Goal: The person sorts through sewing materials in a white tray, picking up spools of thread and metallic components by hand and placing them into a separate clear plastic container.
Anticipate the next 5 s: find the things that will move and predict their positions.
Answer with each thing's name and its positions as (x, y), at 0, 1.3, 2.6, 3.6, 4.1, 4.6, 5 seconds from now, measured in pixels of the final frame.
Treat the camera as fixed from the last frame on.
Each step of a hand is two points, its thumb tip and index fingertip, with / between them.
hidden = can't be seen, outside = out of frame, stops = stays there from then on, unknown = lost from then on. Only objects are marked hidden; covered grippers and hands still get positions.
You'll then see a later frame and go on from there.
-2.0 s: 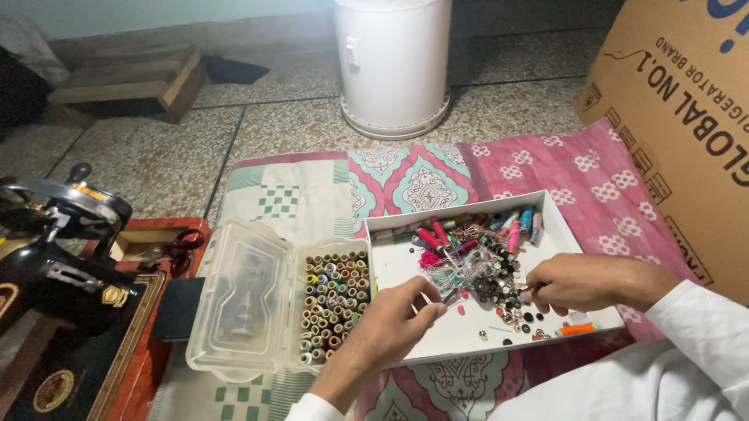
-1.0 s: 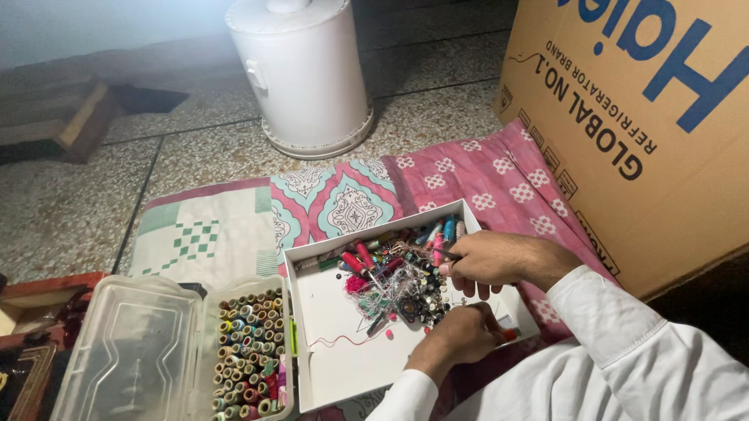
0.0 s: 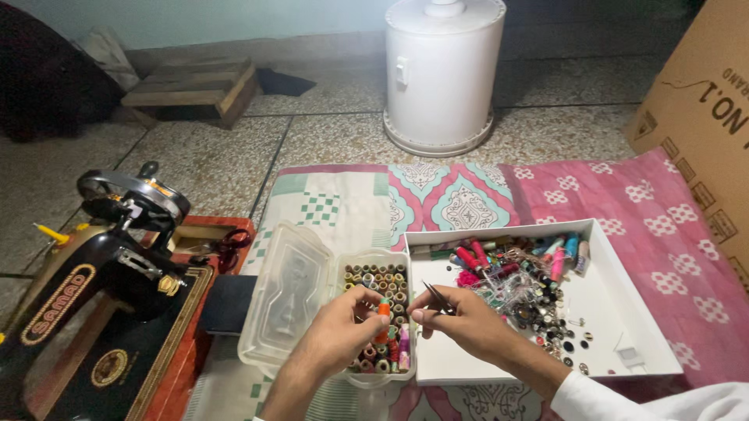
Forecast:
metal thread snips: (438, 299) (430, 318) (598, 239) (547, 212) (493, 268) (508, 239) (485, 282)
orange thread spool: (383, 322) (380, 347) hidden hidden hidden hidden hidden
red thread spool: (467, 257) (467, 257) (467, 257) (481, 266) (435, 301) (432, 287) (441, 295)
left hand: (386, 318)/(380, 304) (382, 295)/(370, 303) (494, 320)/(490, 305) (491, 268)/(482, 262) (438, 287)/(438, 283) (433, 282)/(432, 271) (438, 305)/(430, 290)
right hand: (416, 316)/(412, 318) (414, 328)/(406, 325) (587, 246)/(585, 267) (525, 217)/(513, 224) (475, 284)/(479, 294) (490, 249)/(485, 228) (450, 295)/(443, 284)

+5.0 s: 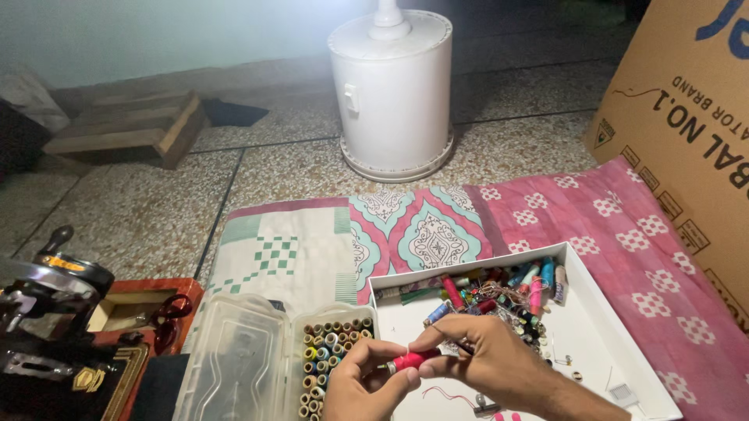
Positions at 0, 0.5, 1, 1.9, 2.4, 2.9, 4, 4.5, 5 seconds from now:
metal thread snips: (463, 345) (486, 322) (466, 321) (497, 298) (455, 336) (478, 305) hidden (421, 349) (416, 346)
red thread spool: (415, 359) (412, 354) (426, 367) (407, 344) (411, 359) (414, 358) (398, 341) (398, 344) (404, 351)
left hand: (413, 372)/(403, 351) (404, 373)/(400, 350) (413, 381)/(409, 339) (402, 361)/(390, 345) (412, 371)/(401, 345) (410, 369)/(395, 348) (392, 351)/(378, 357) (401, 356)/(384, 316) (405, 364)/(393, 323)
right hand: (423, 366)/(415, 349) (460, 338)/(470, 336) (435, 346)/(422, 320) (499, 319)/(490, 269) (427, 366)/(416, 334) (474, 308)/(471, 314) (447, 313)/(454, 346) (430, 353)/(434, 380) (429, 349)/(427, 377)

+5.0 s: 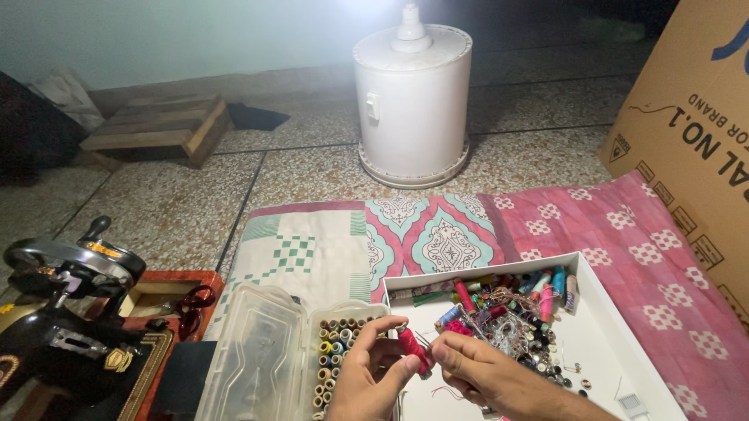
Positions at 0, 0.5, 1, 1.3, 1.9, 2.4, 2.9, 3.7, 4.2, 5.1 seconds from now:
metal thread snips: (426, 344) (427, 344) (429, 344) (445, 330) (434, 362) (433, 364) (458, 330) (556, 305) (550, 295) (554, 289)
red thread spool: (413, 349) (415, 354) (416, 355) (374, 351) (348, 419) outside (348, 419) (348, 419) hidden hidden
pinkish-red thread spool: (465, 297) (465, 297) (465, 297) (465, 297) (465, 297) (465, 297) (465, 297) (465, 297) (465, 297) (483, 309)
left hand: (414, 361)/(404, 322) (417, 368)/(409, 325) (419, 369)/(413, 330) (378, 364)/(375, 328) outside/(336, 402) outside/(335, 397) (447, 368)/(444, 342) (499, 294)/(496, 288) (528, 306)/(520, 277) (474, 293)/(486, 287)
right hand: (439, 346)/(436, 375) (437, 350)/(437, 374) (437, 346)/(443, 370) (443, 340)/(441, 363) (425, 375)/(428, 390) (424, 377)/(427, 390) (446, 341)/(448, 358) (543, 316)/(567, 342) (543, 311)/(569, 328) (546, 300)/(573, 318)

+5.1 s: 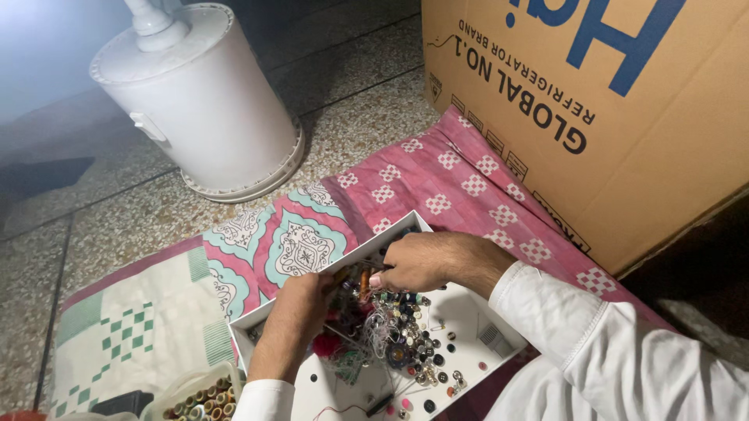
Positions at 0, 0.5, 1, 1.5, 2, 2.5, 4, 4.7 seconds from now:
metal thread snips: (382, 268) (365, 280) (293, 332) (286, 367) (298, 319) (308, 301) (305, 342) (234, 381)
pinkish-red thread spool: (337, 307) (347, 312) (276, 376) (238, 409) outside outside outside outside
left hand: (327, 294)/(338, 282) (329, 322)/(329, 310) (285, 390)/(278, 373) (244, 420)/(240, 379) outside/(215, 403) (241, 420)/(236, 400) outside outside
right hand: (375, 283)/(408, 287) (357, 298)/(383, 299) (270, 373)/(270, 369) (265, 413)/(260, 390) (280, 349)/(295, 350) (298, 324)/(296, 306) (284, 366)/(278, 348) outside/(234, 410)

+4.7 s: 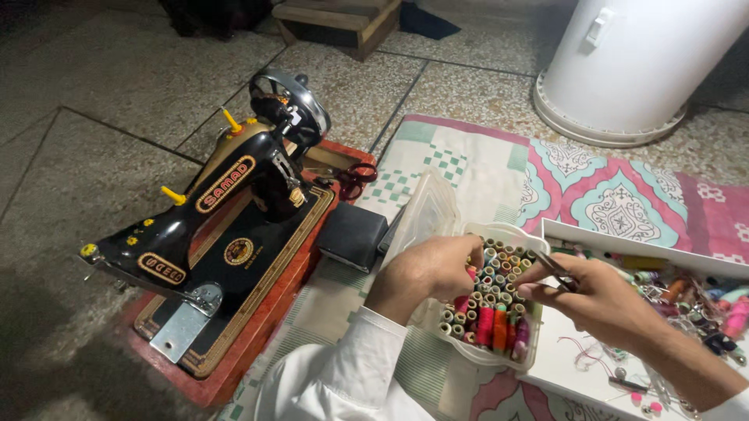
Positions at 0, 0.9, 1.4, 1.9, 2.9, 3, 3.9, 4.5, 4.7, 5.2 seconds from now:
metal thread snips: (555, 271) (511, 276) (546, 277) (689, 343) outside (746, 304) (737, 279) outside outside (745, 258)
pinkish-red thread spool: (467, 287) (472, 327) (478, 321) stops
maroon thread spool: hidden hidden hidden hidden hidden hidden hidden (655, 265) (613, 271) (622, 269)
left hand: (463, 290)/(471, 267) (482, 306)/(472, 299) (490, 271)/(479, 263) (630, 305)/(607, 297) (684, 325)/(693, 295) (684, 313)/(691, 289) (721, 299)/(712, 282) (672, 278)/(664, 264) (629, 279)/(629, 274) (648, 284)/(639, 272)
right hand: (527, 293)/(529, 288) (489, 299)/(485, 281) (524, 291)/(513, 281) (701, 361)/(680, 348) (743, 317)/(746, 328) (748, 319)/(727, 319) (726, 279)/(711, 277) (729, 263)/(717, 298) (725, 263)/(710, 291) (701, 271)/(684, 255)

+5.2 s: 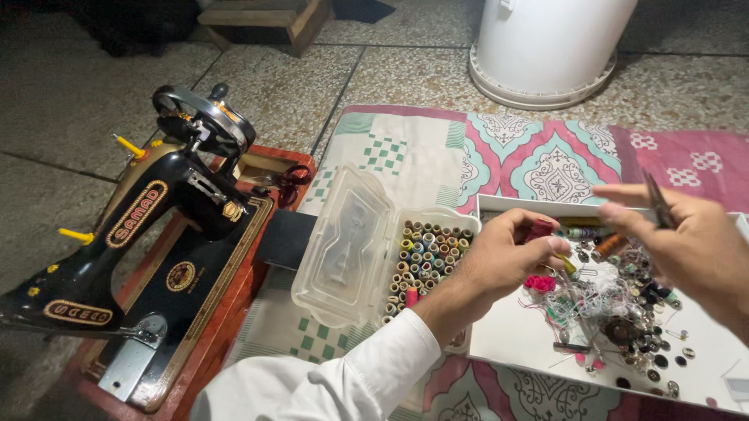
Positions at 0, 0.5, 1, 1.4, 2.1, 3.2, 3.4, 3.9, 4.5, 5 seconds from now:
metal thread snips: (659, 202) (623, 216) (642, 210) (610, 234) (589, 252) (547, 286) (540, 285) (542, 286) (662, 274) (697, 242)
maroon thread spool: (538, 232) (513, 229) (514, 240) (536, 240) (459, 247) (402, 320) (401, 321) (404, 320) (412, 308) (412, 308)
left hand: (561, 244)/(556, 232) (533, 238)/(529, 229) (533, 254)/(529, 237) (534, 250)/(540, 244) (462, 245)/(462, 234) (400, 279)/(401, 278) (396, 281)/(398, 279) (404, 279)/(407, 277) (564, 293)/(558, 284) (642, 289)/(658, 248)
right hand: (620, 221)/(608, 207) (586, 229)/(578, 251) (603, 227)/(623, 207) (567, 242)/(562, 237) (542, 265)/(537, 259) (506, 294)/(513, 291) (504, 292)/(509, 288) (503, 295)/(508, 286) (671, 289)/(637, 274) (687, 254)/(677, 261)

